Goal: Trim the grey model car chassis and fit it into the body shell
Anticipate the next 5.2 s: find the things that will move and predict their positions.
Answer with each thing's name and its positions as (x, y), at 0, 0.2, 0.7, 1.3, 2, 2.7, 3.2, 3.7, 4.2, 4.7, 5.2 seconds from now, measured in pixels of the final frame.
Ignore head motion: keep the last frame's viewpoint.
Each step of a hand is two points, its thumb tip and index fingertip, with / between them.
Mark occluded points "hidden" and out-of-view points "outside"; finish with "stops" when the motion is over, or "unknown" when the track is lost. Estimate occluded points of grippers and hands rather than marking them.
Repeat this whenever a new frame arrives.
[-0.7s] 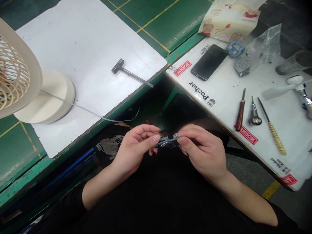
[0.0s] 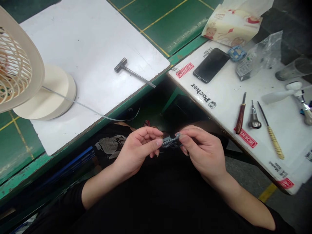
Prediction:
left hand: (168, 140)/(163, 136) (169, 144)/(167, 138) (166, 145)/(164, 132) (166, 145)/(164, 133) (164, 135)/(162, 132) (166, 149)/(163, 134) (171, 153)/(168, 137) (171, 157)/(169, 141) (170, 149)/(167, 136) (166, 147)/(163, 130) (169, 141)/(163, 134)
right hand: (177, 135)/(175, 137) (178, 133)/(177, 136) (176, 134)/(175, 136) (175, 133)/(174, 137) (175, 134)/(173, 138) (170, 133)/(169, 128) (166, 130)/(170, 138) (169, 126)/(175, 142) (178, 127)/(171, 133) (178, 131)/(177, 142) (178, 134)/(176, 141)

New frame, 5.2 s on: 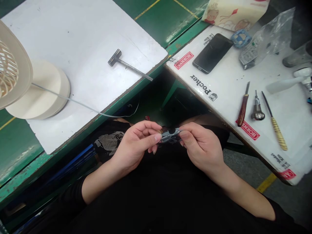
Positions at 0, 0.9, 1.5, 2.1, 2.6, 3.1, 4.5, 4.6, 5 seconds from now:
grey model car body: (170, 136) (172, 139) (172, 145) (175, 144) (174, 139) (172, 135) (156, 121) (156, 120) (161, 121)
silver metal-handled graver: (257, 109) (257, 109) (257, 109) (257, 109) (257, 109) (257, 109) (257, 109) (257, 106) (267, 108)
left hand: (166, 136)/(161, 130) (171, 151)/(170, 135) (170, 142)/(166, 136) (172, 145)/(169, 138) (170, 150)/(176, 137) (175, 153)/(173, 127) (165, 128)/(158, 118) (166, 127)/(159, 116) (170, 129)/(162, 117)
right hand: (177, 129)/(175, 136) (172, 120)/(174, 134) (173, 121)/(172, 140) (175, 120)/(177, 138) (186, 119)/(179, 135) (163, 154)/(163, 116) (253, 106)/(250, 106) (255, 107)/(254, 107) (256, 107)/(268, 102)

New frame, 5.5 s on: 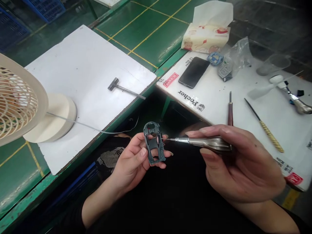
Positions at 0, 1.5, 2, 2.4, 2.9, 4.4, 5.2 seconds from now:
silver metal-handled graver: hidden (198, 152) (202, 156) (198, 156) (193, 156) (191, 145) (191, 142)
left hand: (150, 147)/(153, 137) (154, 154)/(156, 140) (152, 154)/(155, 140) (152, 156)/(156, 141) (151, 156)/(153, 141) (155, 157)/(160, 140) (156, 154)/(158, 139)

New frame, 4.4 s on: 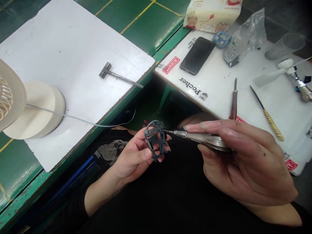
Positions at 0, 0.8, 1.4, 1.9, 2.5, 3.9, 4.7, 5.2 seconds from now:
grey model car body: (156, 140) (157, 137) (156, 138) (152, 132) (151, 125) (163, 143) (159, 138) (161, 138)
silver metal-handled graver: (201, 138) (199, 134) (196, 134) (186, 123) (273, 94) (246, 104) stops
left hand: (156, 152)/(161, 133) (157, 148)/(158, 132) (156, 149)/(155, 137) (154, 134)/(155, 127) (149, 128)/(150, 120) (157, 140)/(161, 141) (158, 142)/(157, 141) (164, 145)/(162, 142)
right hand: (196, 147)/(219, 124) (192, 139)/(214, 124) (172, 146)/(187, 117) (190, 131)/(196, 111) (262, 104)/(271, 96) (169, 130)/(170, 129) (165, 139)/(166, 136) (159, 135)/(161, 128)

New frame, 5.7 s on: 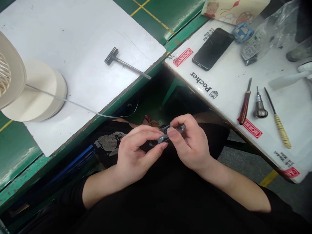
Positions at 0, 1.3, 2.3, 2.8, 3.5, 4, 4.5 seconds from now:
grey model car body: (167, 135) (180, 142) (170, 135) (167, 137) (169, 140) (171, 138) (169, 136)
left hand: (166, 144)/(165, 140) (172, 159)/(168, 156) (168, 146)/(167, 136) (168, 150)/(168, 133) (164, 139)/(165, 134) (166, 149)/(171, 138) (166, 146)/(168, 138)
right hand: (165, 128)/(171, 130) (163, 157)/(165, 137) (180, 130)/(179, 134) (175, 127)/(177, 138) (177, 129)/(180, 140) (183, 121)/(181, 138) (183, 125)/(181, 138)

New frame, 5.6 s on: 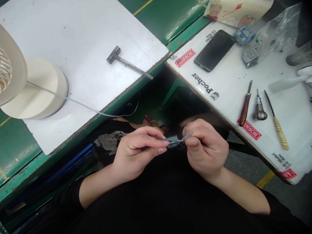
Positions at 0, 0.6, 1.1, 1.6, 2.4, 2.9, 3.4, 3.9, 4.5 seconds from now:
grey model car body: (175, 140) (169, 131) (167, 128) (167, 130) (168, 132) (170, 145) (172, 134) (169, 134) (169, 135)
left hand: (168, 149)/(172, 149) (166, 140)/(165, 131) (162, 140)/(161, 140) (163, 138)/(160, 127) (168, 148)/(165, 126) (171, 157)/(161, 148) (162, 138)/(163, 130) (163, 132)/(162, 128) (166, 137)/(160, 129)
right hand: (185, 137)/(182, 143) (162, 132)/(169, 121) (159, 131)/(167, 122) (174, 126)/(167, 119) (178, 123)/(178, 132) (176, 159)/(177, 155) (185, 121)/(182, 131) (183, 121)/(179, 131) (183, 122)/(178, 132)

